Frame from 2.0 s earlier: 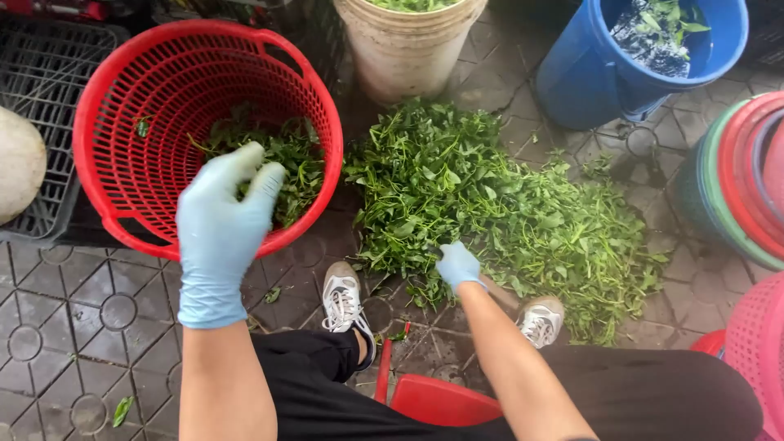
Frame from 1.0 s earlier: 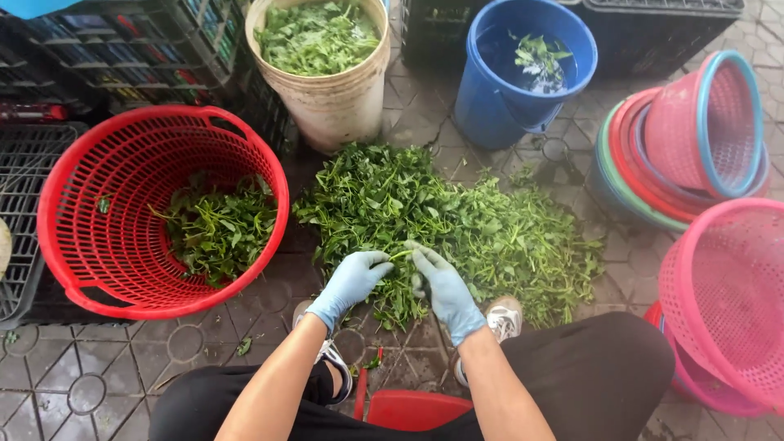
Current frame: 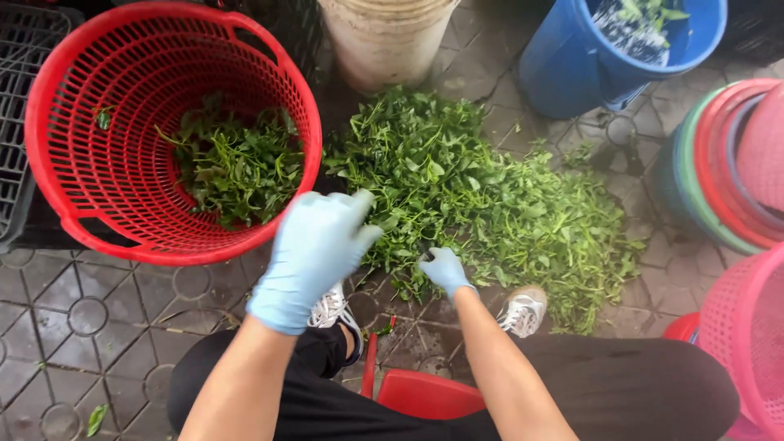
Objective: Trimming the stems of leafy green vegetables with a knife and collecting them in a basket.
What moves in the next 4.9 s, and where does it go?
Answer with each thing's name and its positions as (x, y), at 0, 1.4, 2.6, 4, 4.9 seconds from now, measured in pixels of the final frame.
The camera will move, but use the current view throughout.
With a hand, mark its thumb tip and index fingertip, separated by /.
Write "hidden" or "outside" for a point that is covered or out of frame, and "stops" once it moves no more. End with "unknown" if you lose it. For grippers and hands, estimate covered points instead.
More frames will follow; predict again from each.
knife with wooden handle: hidden (467, 264) (502, 273) (460, 301) (483, 281)
left hand: (381, 232)/(366, 209) (331, 220)/(306, 190) (455, 243)/(456, 237) (322, 218)/(305, 171) (450, 240)/(450, 236)
right hand: (418, 270)/(423, 265) (450, 254)/(453, 223) (523, 243)/(482, 237) (425, 280)/(420, 274) (499, 243)/(470, 236)

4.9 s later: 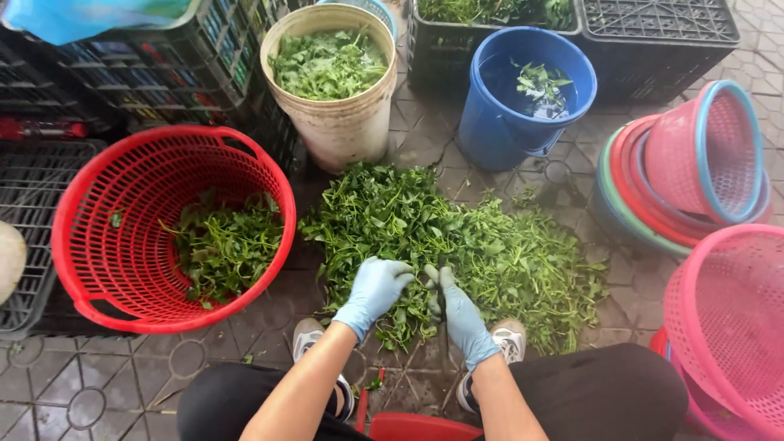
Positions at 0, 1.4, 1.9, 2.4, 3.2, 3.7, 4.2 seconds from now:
knife with wooden handle: (441, 306) hidden hidden hidden (436, 332) (446, 316) (441, 313)
leafy green sprig: hidden hidden hidden hidden hidden (417, 285) (404, 276)
left hand: (412, 277)/(411, 274) (450, 244)/(440, 242) unknown

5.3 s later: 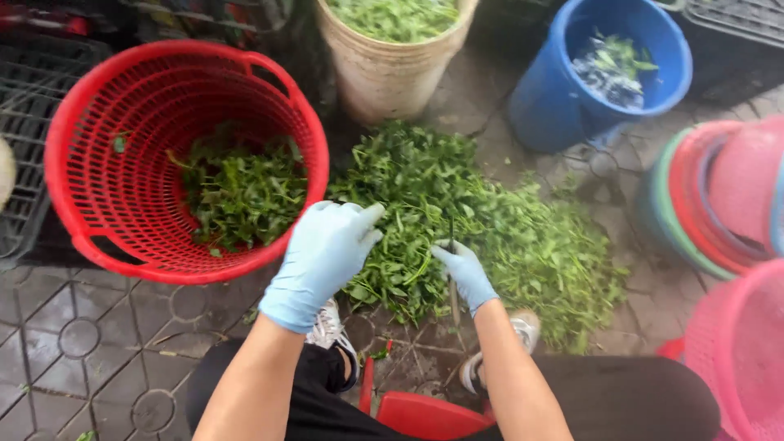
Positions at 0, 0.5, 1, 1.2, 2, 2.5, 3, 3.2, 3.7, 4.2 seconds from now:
knife with wooden handle: (452, 272) (476, 306) (469, 324) (474, 302) (433, 293) (466, 308) (429, 304) (430, 301) (434, 290) (463, 310)
leafy green sprig: (421, 265) (458, 267) (451, 272) (452, 302) (269, 183) hidden hidden hidden hidden hidden
leafy green sprig: hidden hidden hidden hidden (414, 265) (435, 252) (289, 215) hidden hidden hidden
leafy green sprig: hidden hidden hidden hidden hidden hidden hidden hidden (392, 278) (442, 260)
left hand: (377, 234)/(379, 212) (453, 271)/(447, 266) (456, 286)/(450, 281) (459, 311)/(451, 305) (291, 184)/(237, 164) (429, 253)/(425, 259) (301, 212)/(270, 204) (190, 190)/(165, 177) (371, 250)/(371, 258) (433, 262)/(432, 264)
right hand: (430, 251)/(436, 246) (493, 257)/(455, 268) (470, 259)/(466, 260) (498, 250)/(489, 248) (412, 278)/(416, 283) (481, 260)/(449, 256) (412, 259)/(426, 254) (366, 312)/(370, 301) (407, 280)/(408, 270) (467, 268)/(455, 260)

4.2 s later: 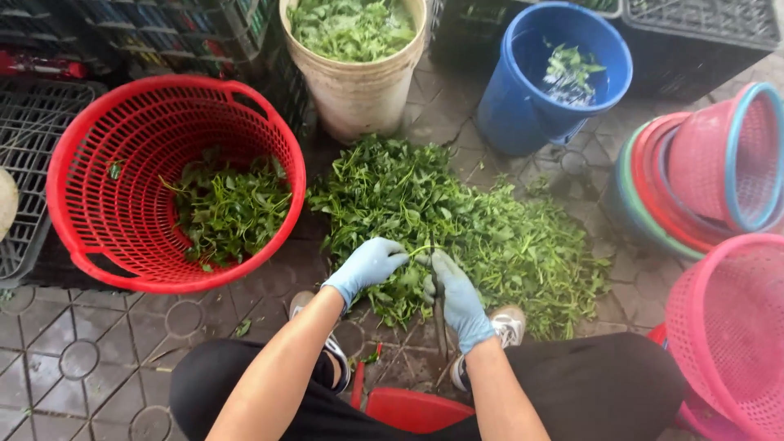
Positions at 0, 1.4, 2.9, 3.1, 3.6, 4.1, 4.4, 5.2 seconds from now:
knife with wooden handle: (437, 300) (439, 295) (432, 318) (443, 292) (445, 298) (454, 300) (433, 277) (435, 281)
left hand: (405, 257)/(406, 260) (340, 231)/(332, 206) (343, 236)/(337, 210) (375, 249)/(375, 250) (411, 263)/(404, 263) (310, 229)/(291, 226) (276, 224)/(257, 197) (359, 247)/(350, 219)
right hand: (437, 259)/(427, 254) (423, 289)/(424, 288) (418, 287)/(422, 287) (423, 271)/(423, 270) (452, 251)/(426, 254) (482, 250)/(470, 261) (413, 259)/(417, 260) (411, 257)/(412, 248)

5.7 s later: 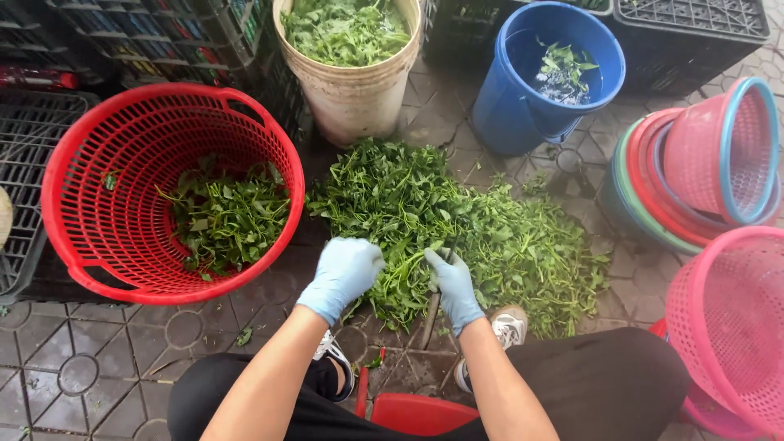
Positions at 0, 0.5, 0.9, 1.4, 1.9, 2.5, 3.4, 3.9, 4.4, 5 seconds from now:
knife with wooden handle: (437, 292) (449, 310) (466, 294) (444, 293) (420, 292) (464, 303) (449, 275) (454, 295) (467, 297) (441, 297)
leafy green sprig: (405, 269) (407, 260) (406, 270) (376, 232) (378, 232) (263, 189) hidden hidden hidden hidden
leafy green sprig: hidden hidden hidden hidden hidden hidden (394, 243) (414, 246) (421, 254) (368, 226)
left hand: (382, 263)/(382, 258) (388, 267)/(384, 265) (402, 276)/(404, 276) (388, 235)/(385, 231) (380, 229)/(381, 230) (249, 200)/(252, 187) (373, 230)/(378, 228) (409, 249)/(408, 249) (420, 237)/(424, 245) (353, 210)/(358, 214)
right hand: (426, 251)/(433, 251) (450, 251)/(427, 255) (504, 247)/(491, 261) (459, 252)/(416, 264) (423, 259)/(414, 241) (492, 267)/(485, 266) (432, 260)/(432, 255) (468, 241)/(432, 246) (489, 248)/(471, 259) (430, 260)/(432, 262)

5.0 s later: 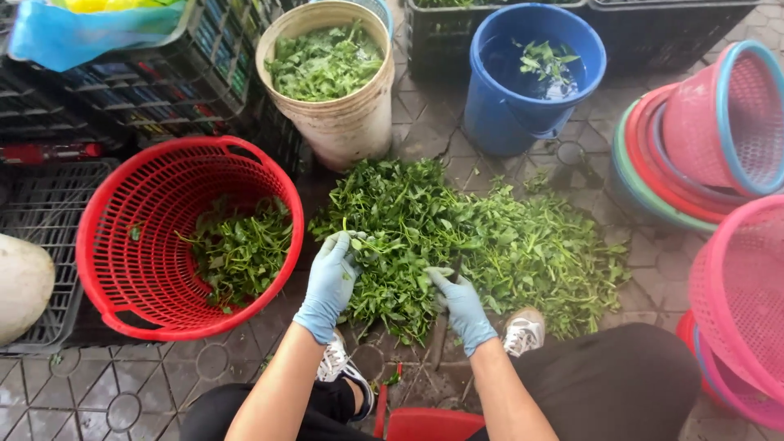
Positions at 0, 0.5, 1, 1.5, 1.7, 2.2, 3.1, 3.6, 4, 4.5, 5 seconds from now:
knife with wooden handle: (446, 306) (485, 292) (454, 284) (423, 276) (442, 288) (441, 314) (410, 292) (437, 299) (456, 303) (439, 283) (438, 289)
leafy green sprig: (360, 245) (267, 237) hidden hidden hidden hidden hidden hidden hidden hidden hidden
leafy green sprig: hidden hidden hidden (378, 258) (404, 263) (418, 272) hidden hidden hidden hidden hidden
left hand: (344, 231)/(350, 234) (242, 229)/(237, 220) (303, 255)/(292, 225) (355, 257)/(350, 265) (401, 264)/(392, 264) (409, 290)/(409, 291) (316, 290)/(301, 254) (342, 273)/(332, 244) (333, 283)/(323, 253) (331, 287)/(316, 254) (408, 272)/(403, 263)
right hand: (430, 271)/(434, 272) (484, 251)/(479, 253) (375, 274)/(374, 267) (407, 252)/(399, 247) (429, 255)/(416, 248) (438, 255)/(435, 255) (398, 288)/(389, 283) (411, 305)/(410, 293) (434, 300)/(434, 301) (435, 280)/(430, 280) (415, 288)/(417, 283)

